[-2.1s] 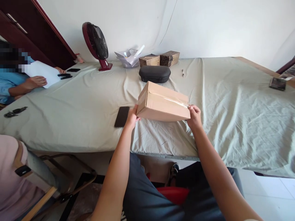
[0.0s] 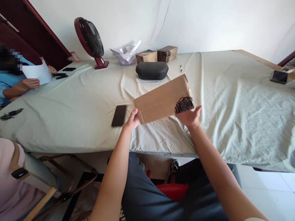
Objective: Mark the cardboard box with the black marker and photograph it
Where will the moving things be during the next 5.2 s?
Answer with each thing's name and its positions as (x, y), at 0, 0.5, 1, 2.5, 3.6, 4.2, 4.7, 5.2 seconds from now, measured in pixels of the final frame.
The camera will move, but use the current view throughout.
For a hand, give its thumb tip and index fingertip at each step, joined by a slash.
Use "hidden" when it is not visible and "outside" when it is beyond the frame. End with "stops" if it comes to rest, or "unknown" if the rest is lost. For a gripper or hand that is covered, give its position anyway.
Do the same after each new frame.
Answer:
cardboard box with black scribbled corner: (163, 100) (172, 98) (169, 100) (144, 102) (155, 107) (156, 106) (153, 107) (155, 105)
black marker pen: hidden hidden hidden (181, 114) (187, 117) (191, 118) (158, 89) (174, 82)
black marker cap: hidden hidden hidden (172, 110) (183, 113) stops
left hand: (136, 107)/(146, 106) (152, 118)/(150, 103) (154, 128)/(151, 104) (134, 112)/(116, 94) (140, 109)/(139, 97) (142, 108)/(142, 98) (146, 106)/(141, 100) (145, 110)/(139, 99)
right hand: (196, 104)/(176, 102) (179, 110)/(172, 104) (169, 120)/(169, 111) (174, 112)/(174, 110) (189, 125)/(192, 107) (191, 111)/(184, 108) (145, 83)/(146, 85) (159, 78)/(157, 84)

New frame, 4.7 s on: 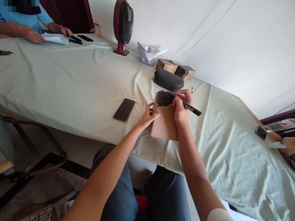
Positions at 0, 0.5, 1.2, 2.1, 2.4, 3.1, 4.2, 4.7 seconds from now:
cardboard box with black scribbled corner: (165, 117) (169, 116) (169, 115) (168, 115) (166, 114) (166, 113) (167, 111) (170, 114)
black marker pen: (187, 106) (202, 104) (199, 104) (182, 111) (180, 112) (183, 112) (192, 137) (193, 144)
left hand: (160, 114)/(155, 104) (159, 117)/(154, 104) (162, 120)/(154, 104) (167, 126)/(155, 105) (166, 122)/(154, 104) (163, 120)/(153, 104) (156, 115)/(151, 101) (159, 117)/(153, 101)
right hand: (177, 94)/(175, 95) (190, 95)/(184, 100) (190, 96)/(186, 100) (190, 107)/(182, 107) (178, 103)/(175, 108) (173, 104)/(173, 111) (183, 133)/(184, 133) (192, 143)/(189, 138)

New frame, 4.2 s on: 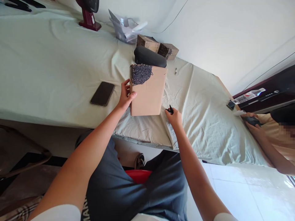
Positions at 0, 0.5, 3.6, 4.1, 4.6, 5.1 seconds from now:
cardboard box with black scribbled corner: (147, 90) (150, 92) (152, 87) (153, 86) (152, 91) (150, 93)
black marker pen: (171, 110) (174, 118) (172, 116) stops
left hand: (136, 94)/(130, 81) (139, 96)/(132, 81) (136, 92)/(132, 79) (133, 93)/(131, 79) (133, 91)/(135, 80) (113, 95)/(101, 88)
right hand: (166, 111)/(167, 112) (174, 118)/(172, 115) unknown

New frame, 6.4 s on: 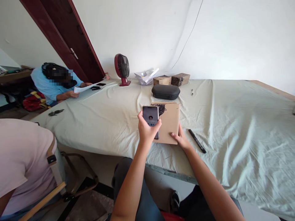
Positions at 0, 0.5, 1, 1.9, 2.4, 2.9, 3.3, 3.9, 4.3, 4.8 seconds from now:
cardboard box with black scribbled corner: (168, 123) (164, 123) (165, 124) (164, 122) (161, 120) (161, 119) (160, 119) (165, 119) (166, 125) (169, 127)
black smartphone: (151, 121) (136, 126) (139, 129) (136, 131) stops
left hand: (159, 120)/(145, 111) (141, 126)/(131, 121) (142, 130)/(138, 125) (142, 130)/(137, 127) (142, 130)/(136, 127) (142, 131)/(137, 127) (142, 131)/(137, 127) (142, 130)/(137, 126) (142, 128)/(139, 125) (156, 136)/(157, 125)
right hand: (171, 133)/(174, 117) (172, 133)/(174, 117) (174, 135)/(174, 119) (171, 136)/(171, 120) (168, 136)/(173, 120) (167, 136)/(174, 119) (166, 136)/(173, 120) (173, 132)/(173, 120) (178, 138)/(175, 123) (183, 140)/(178, 126)

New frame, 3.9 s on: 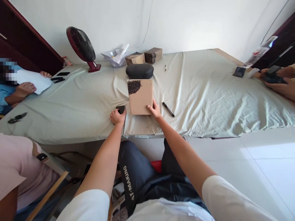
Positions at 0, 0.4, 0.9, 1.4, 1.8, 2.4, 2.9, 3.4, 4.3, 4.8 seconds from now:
cardboard box with black scribbled corner: (141, 97) (141, 102) (144, 103) (150, 101) (152, 100) (152, 99) (152, 99) (153, 101) (148, 104) (154, 107)
left hand: (125, 112)/(119, 110) (124, 110)/(120, 108) (135, 112)/(136, 104) (134, 110)/(140, 103) (140, 111)/(141, 101) (140, 112)/(141, 102) (142, 113)/(142, 102) (143, 117)/(140, 102) (137, 117)/(136, 107) (132, 121)/(137, 110)
right hand: (148, 106)/(149, 97) (151, 109)/(149, 99) (155, 110)/(152, 101) (164, 106)/(157, 101) (166, 106)/(161, 102) (165, 107)/(159, 101) (164, 109)/(160, 99) (169, 104)/(160, 103) unknown

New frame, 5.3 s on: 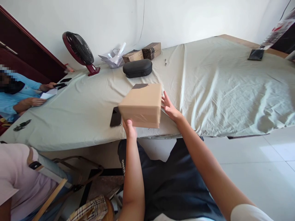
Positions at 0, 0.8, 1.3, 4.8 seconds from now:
cardboard box with black scribbled corner: (142, 106) (140, 103) (140, 102) (145, 101)
left hand: (127, 121)/(121, 109) (125, 131)/(119, 113) (135, 126)/(120, 117) (145, 120)/(129, 105)
right hand: (165, 106)/(161, 92) (166, 106)/(165, 95) (159, 105)/(155, 82) (155, 114)/(150, 104)

